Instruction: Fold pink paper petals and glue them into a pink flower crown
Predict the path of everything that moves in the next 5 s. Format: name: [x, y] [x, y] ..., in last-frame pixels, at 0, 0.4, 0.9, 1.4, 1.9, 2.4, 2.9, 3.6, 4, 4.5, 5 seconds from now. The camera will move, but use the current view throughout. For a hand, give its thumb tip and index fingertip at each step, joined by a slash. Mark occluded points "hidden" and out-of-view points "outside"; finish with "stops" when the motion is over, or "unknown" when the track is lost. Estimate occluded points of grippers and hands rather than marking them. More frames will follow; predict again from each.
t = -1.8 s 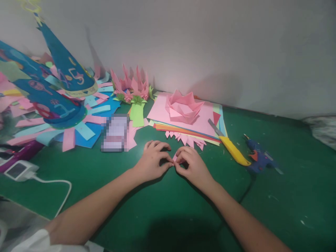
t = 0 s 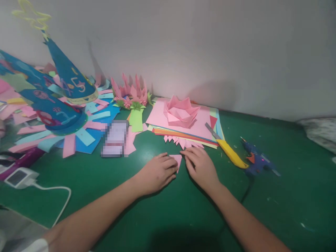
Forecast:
right hand: [188, 158]/[179, 154] [183, 158]/[180, 158] [182, 157]/[179, 157] [181, 160]/[178, 161] [181, 157]/[181, 158] [181, 160]/[178, 160] [181, 160]/[178, 160] [182, 160]/[179, 162] [180, 162]/[175, 158] [175, 168]/[170, 159] [174, 168]/[173, 165]

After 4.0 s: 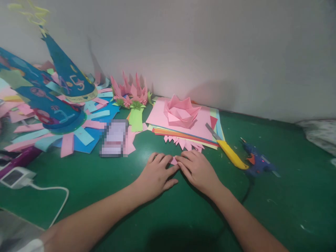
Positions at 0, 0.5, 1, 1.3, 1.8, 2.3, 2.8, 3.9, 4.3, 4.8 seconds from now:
left hand: [177, 180]/[180, 166] [165, 162]/[174, 163] [165, 161]/[173, 164] [165, 163]/[173, 167] [162, 159]/[173, 161] [164, 163]/[172, 166] [171, 162]/[172, 164] [172, 161]/[171, 162] [171, 161]/[171, 162] [168, 159]/[171, 162]
right hand: [180, 162]/[175, 159] [175, 169]/[170, 160] [174, 168]/[173, 165] [175, 171]/[174, 168] [174, 167]/[171, 164] [175, 165]/[173, 167] [175, 161]/[177, 165] [176, 161]/[178, 165] [177, 161]/[172, 156] [177, 161]/[173, 158]

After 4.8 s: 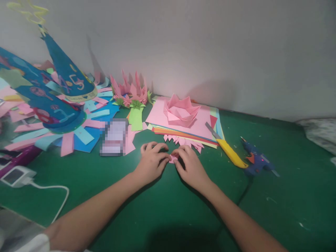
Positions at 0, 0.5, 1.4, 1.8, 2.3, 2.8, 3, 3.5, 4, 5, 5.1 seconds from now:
left hand: [168, 158]/[171, 161] [170, 159]/[172, 161] [172, 162]/[174, 162] [172, 168]/[177, 165] [173, 169]/[177, 166] [171, 167]/[176, 165] [172, 166]/[176, 164] [171, 165]/[174, 162] stops
right hand: [177, 160]/[172, 156] [176, 161]/[172, 156] [176, 162]/[175, 159] [179, 158]/[175, 156] [177, 158]/[174, 156] [179, 160]/[175, 156] [178, 160]/[178, 163] stops

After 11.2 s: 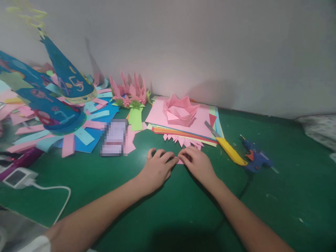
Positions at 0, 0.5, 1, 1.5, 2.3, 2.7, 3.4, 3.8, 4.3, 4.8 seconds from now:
small pink paper piece: [180, 162] [178, 161] [176, 162] [174, 163] [173, 161] [174, 160] [175, 160] [176, 160] [174, 160] [174, 161]
left hand: [171, 166]/[179, 161] [170, 165]/[176, 162] [170, 161]/[175, 164] [173, 160]/[175, 160] [172, 159]/[175, 159] [173, 160]/[174, 159] [172, 160]/[175, 159] [172, 160]/[173, 160] stops
right hand: [181, 154]/[180, 157] [176, 165]/[176, 160] [176, 167]/[174, 158] [176, 165]/[175, 165] [176, 159]/[177, 163] [176, 159]/[177, 163] [176, 159]/[176, 160] [178, 157]/[175, 157] [177, 159]/[174, 160] [178, 160]/[174, 162]

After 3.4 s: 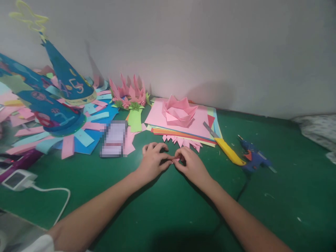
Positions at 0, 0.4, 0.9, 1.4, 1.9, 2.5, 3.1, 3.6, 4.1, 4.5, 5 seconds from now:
right hand: [175, 159]/[176, 160] [177, 158]/[174, 158] [176, 159]/[173, 161] [178, 160]/[174, 163] [176, 164]/[174, 167] [175, 162]/[172, 164] [176, 161]/[175, 164] [177, 158]/[175, 160] [176, 159]/[175, 159] [175, 159]/[171, 157] [174, 159]/[173, 160]

